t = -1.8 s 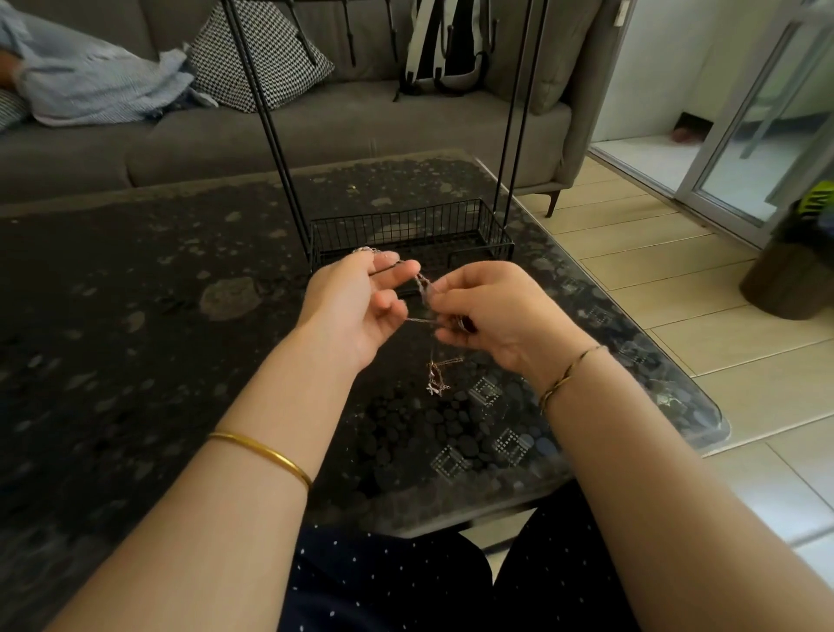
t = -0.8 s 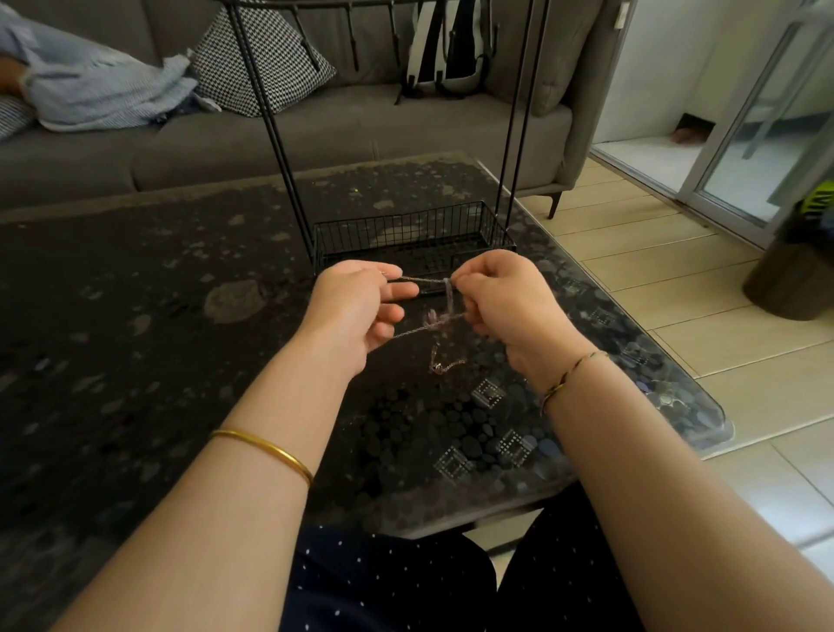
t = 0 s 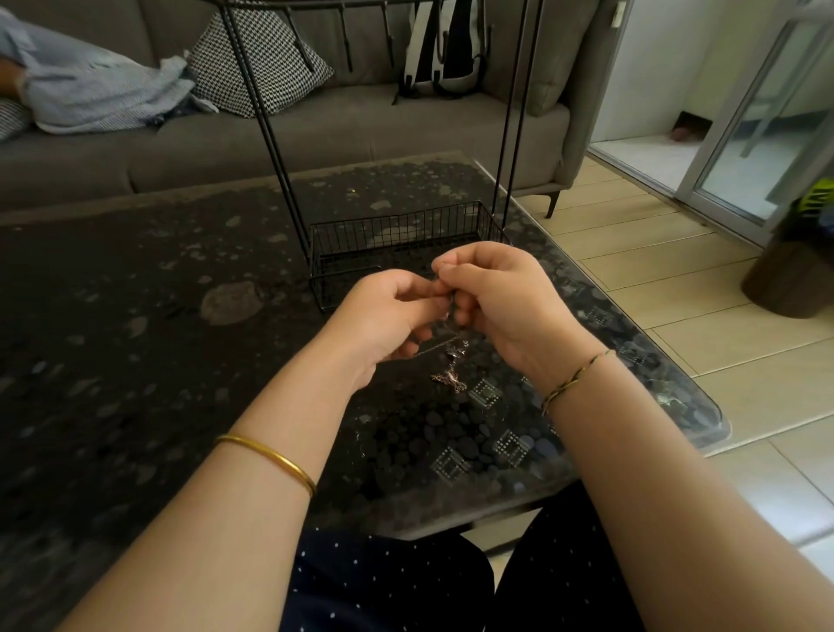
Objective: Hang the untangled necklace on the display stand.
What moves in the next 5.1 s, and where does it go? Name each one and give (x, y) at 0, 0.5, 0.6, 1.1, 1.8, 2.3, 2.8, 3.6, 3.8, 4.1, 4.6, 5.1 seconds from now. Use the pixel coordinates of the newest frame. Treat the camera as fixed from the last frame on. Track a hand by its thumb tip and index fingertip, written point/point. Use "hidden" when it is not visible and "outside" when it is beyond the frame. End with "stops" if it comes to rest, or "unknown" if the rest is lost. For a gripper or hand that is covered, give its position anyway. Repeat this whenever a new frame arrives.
thin rose-gold necklace: (451, 349) (445, 343) (449, 345) (436, 328) (428, 331) (440, 328) (444, 340) (431, 319) (432, 319) (437, 285) (461, 342) (444, 312)
silver chain with pendant: (453, 345) (458, 346) (469, 350) (430, 325) (417, 324) (431, 320) (441, 336) (400, 301) (409, 296) (411, 287) (459, 317) (430, 301)
left hand: (449, 299)/(448, 295) (414, 281)/(426, 280) (421, 285)/(428, 286) (395, 292)/(405, 297) (390, 264)/(408, 259) (398, 291)/(423, 268) (437, 289)/(443, 293) (377, 250)/(386, 251) (359, 253)/(370, 251) (367, 273)/(375, 271) (455, 310)/(450, 284) (404, 273)/(413, 273)
right hand: (442, 270)/(434, 269) (434, 281)/(432, 289) (441, 268)/(437, 280) (472, 262)/(465, 266) (431, 276)/(428, 283) (456, 261)/(440, 280) (472, 268)/(465, 266) (429, 301)/(425, 302) (444, 288)/(438, 291) (464, 260)/(457, 256) (465, 255)/(460, 255) (489, 255)/(477, 255)

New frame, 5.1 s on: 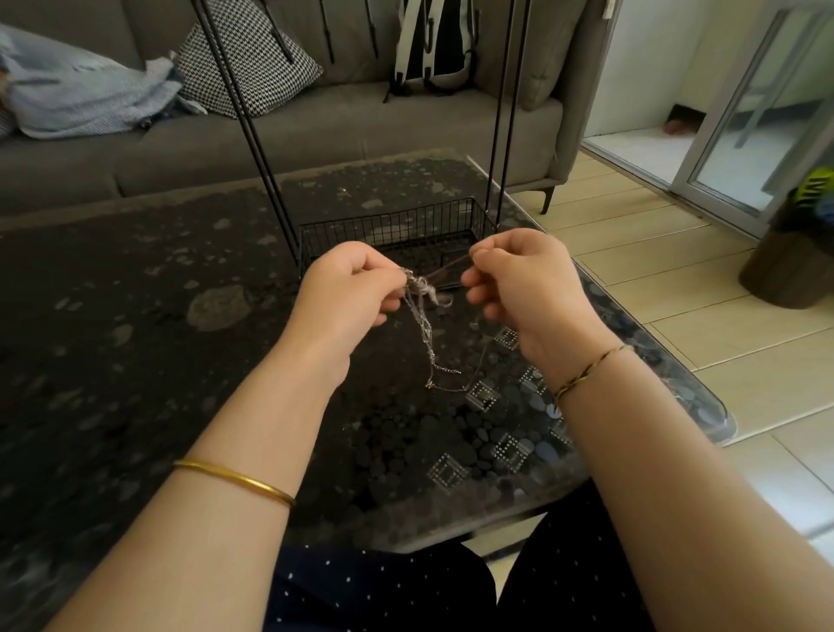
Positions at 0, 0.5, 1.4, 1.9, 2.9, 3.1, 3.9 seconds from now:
thin rose-gold necklace: (437, 313) (413, 306) (427, 313) (410, 312) (421, 303) (415, 293) (460, 363)
silver chain with pendant: (422, 302) (370, 283) (401, 279) (364, 288) (383, 319) (380, 314) (397, 320)
left hand: (394, 273)/(404, 273) (332, 252)/(345, 247) (378, 234)/(386, 236) (337, 251)/(350, 247) (387, 310)/(363, 317) (372, 299)/(378, 303) (385, 305)/(412, 305)
right hand: (483, 253)/(470, 253) (499, 271)/(500, 283) (461, 318)/(456, 335) (471, 290)/(470, 312) (546, 205)/(527, 226) (547, 212)/(527, 229) (433, 308)/(423, 299)

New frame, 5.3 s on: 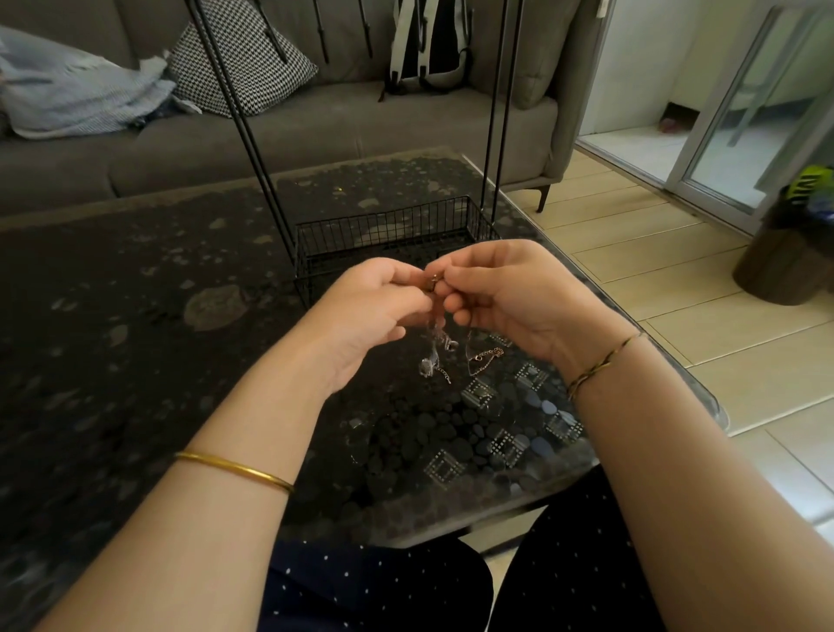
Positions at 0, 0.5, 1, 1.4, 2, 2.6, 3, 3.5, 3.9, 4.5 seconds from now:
thin rose-gold necklace: (474, 349) (479, 342) (471, 331) (435, 301) (434, 298) (460, 302) (474, 301) (466, 368) (459, 373) (454, 357)
silver chain with pendant: (434, 349) (403, 365) (391, 365) (385, 379) (385, 379) (387, 378) (394, 383) stops
left hand: (434, 303)/(441, 283) (425, 285)/(436, 285) (396, 271)/(408, 271) (365, 263)/(381, 264) (354, 257)/(369, 260) (389, 297)/(407, 295) (397, 321)/(425, 319) (399, 353)/(425, 334) (471, 354)/(479, 354) (422, 296)/(440, 306)
right hand: (442, 273)/(426, 277) (445, 270)/(432, 262) (447, 296)/(441, 295) (449, 311)/(445, 304) (443, 279)/(444, 291) (447, 268)/(437, 285) (479, 258)/(467, 271) (455, 251)/(445, 242) (442, 257)/(425, 226) (459, 280)/(462, 311)

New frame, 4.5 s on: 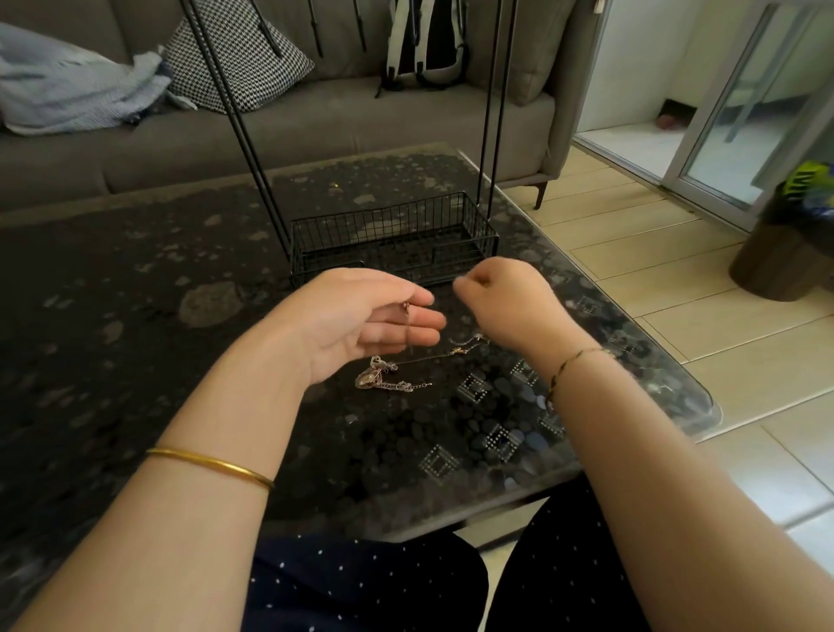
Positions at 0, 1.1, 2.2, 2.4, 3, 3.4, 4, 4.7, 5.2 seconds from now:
thin rose-gold necklace: (450, 352) (456, 353) (457, 352) (457, 353) (455, 354) (456, 353) (455, 352) (431, 358) (369, 347)
left hand: (417, 291)/(435, 301) (420, 294)/(428, 294) (409, 274)/(422, 290) (411, 282)/(422, 300) (403, 291)/(417, 303) (403, 286)/(420, 295) (389, 276)/(410, 283) (375, 286)/(395, 295) (327, 243)/(344, 244)
right hand: (455, 275)/(457, 306) (454, 250)/(441, 287) (426, 268)/(422, 280) (423, 273)/(419, 279) (419, 280)/(414, 285) (419, 270)/(412, 280) (442, 273)/(435, 284) (463, 333)/(451, 334) (404, 345)/(400, 340)

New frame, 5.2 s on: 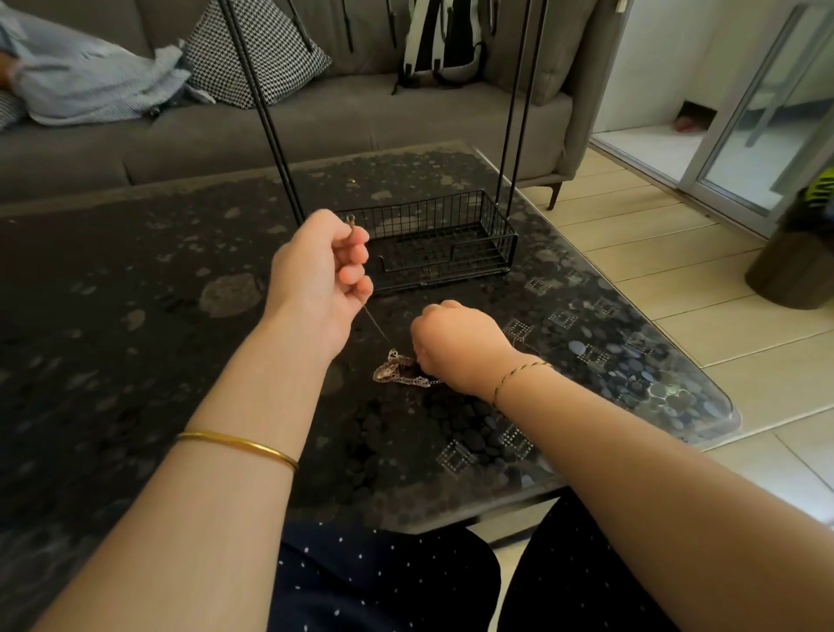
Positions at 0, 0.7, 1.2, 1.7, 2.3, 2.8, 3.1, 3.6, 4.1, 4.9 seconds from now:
thin rose-gold necklace: (388, 341) (486, 355) (469, 339) (501, 326) (487, 364) (500, 357) (507, 351) (506, 353) (496, 361) (461, 348)
silver chain with pendant: (397, 371) (400, 370) (409, 370) (410, 374) (415, 358) (414, 361) stops
left hand: (351, 236)/(369, 238) (400, 318)/(406, 316) (411, 351)/(425, 326) (411, 351)/(423, 346) (413, 322)/(429, 302) (407, 329)/(429, 310) (404, 323)/(424, 319) (460, 308)/(469, 314) (403, 232)/(423, 224) (388, 223)/(406, 218)
right hand: (421, 340)/(416, 335) (432, 259)/(435, 274) (442, 226)/(429, 252) (503, 209)/(518, 216) (420, 335)/(426, 335) (459, 260)/(458, 271) (464, 267)/(458, 282) (461, 281)/(463, 298) (546, 311)/(516, 301) (507, 346)/(531, 349)

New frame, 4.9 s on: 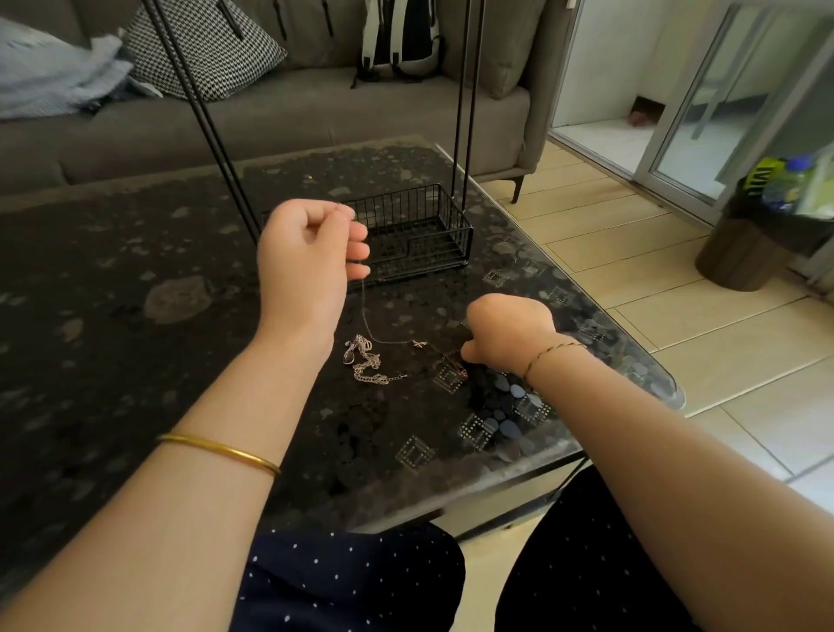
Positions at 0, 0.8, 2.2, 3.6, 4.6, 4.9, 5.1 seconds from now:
left hand: (335, 219)/(352, 214) (430, 287)/(443, 285) (401, 283)/(420, 288) (388, 279)/(407, 273) (409, 275)/(414, 276) (402, 273)/(405, 278) (398, 275)/(400, 283)
right hand: (465, 339)/(488, 342) (437, 262)/(438, 272) (403, 294)/(377, 284) (412, 266)/(416, 276) (414, 259)/(412, 258) (417, 268)/(414, 261) (408, 292)/(396, 266)

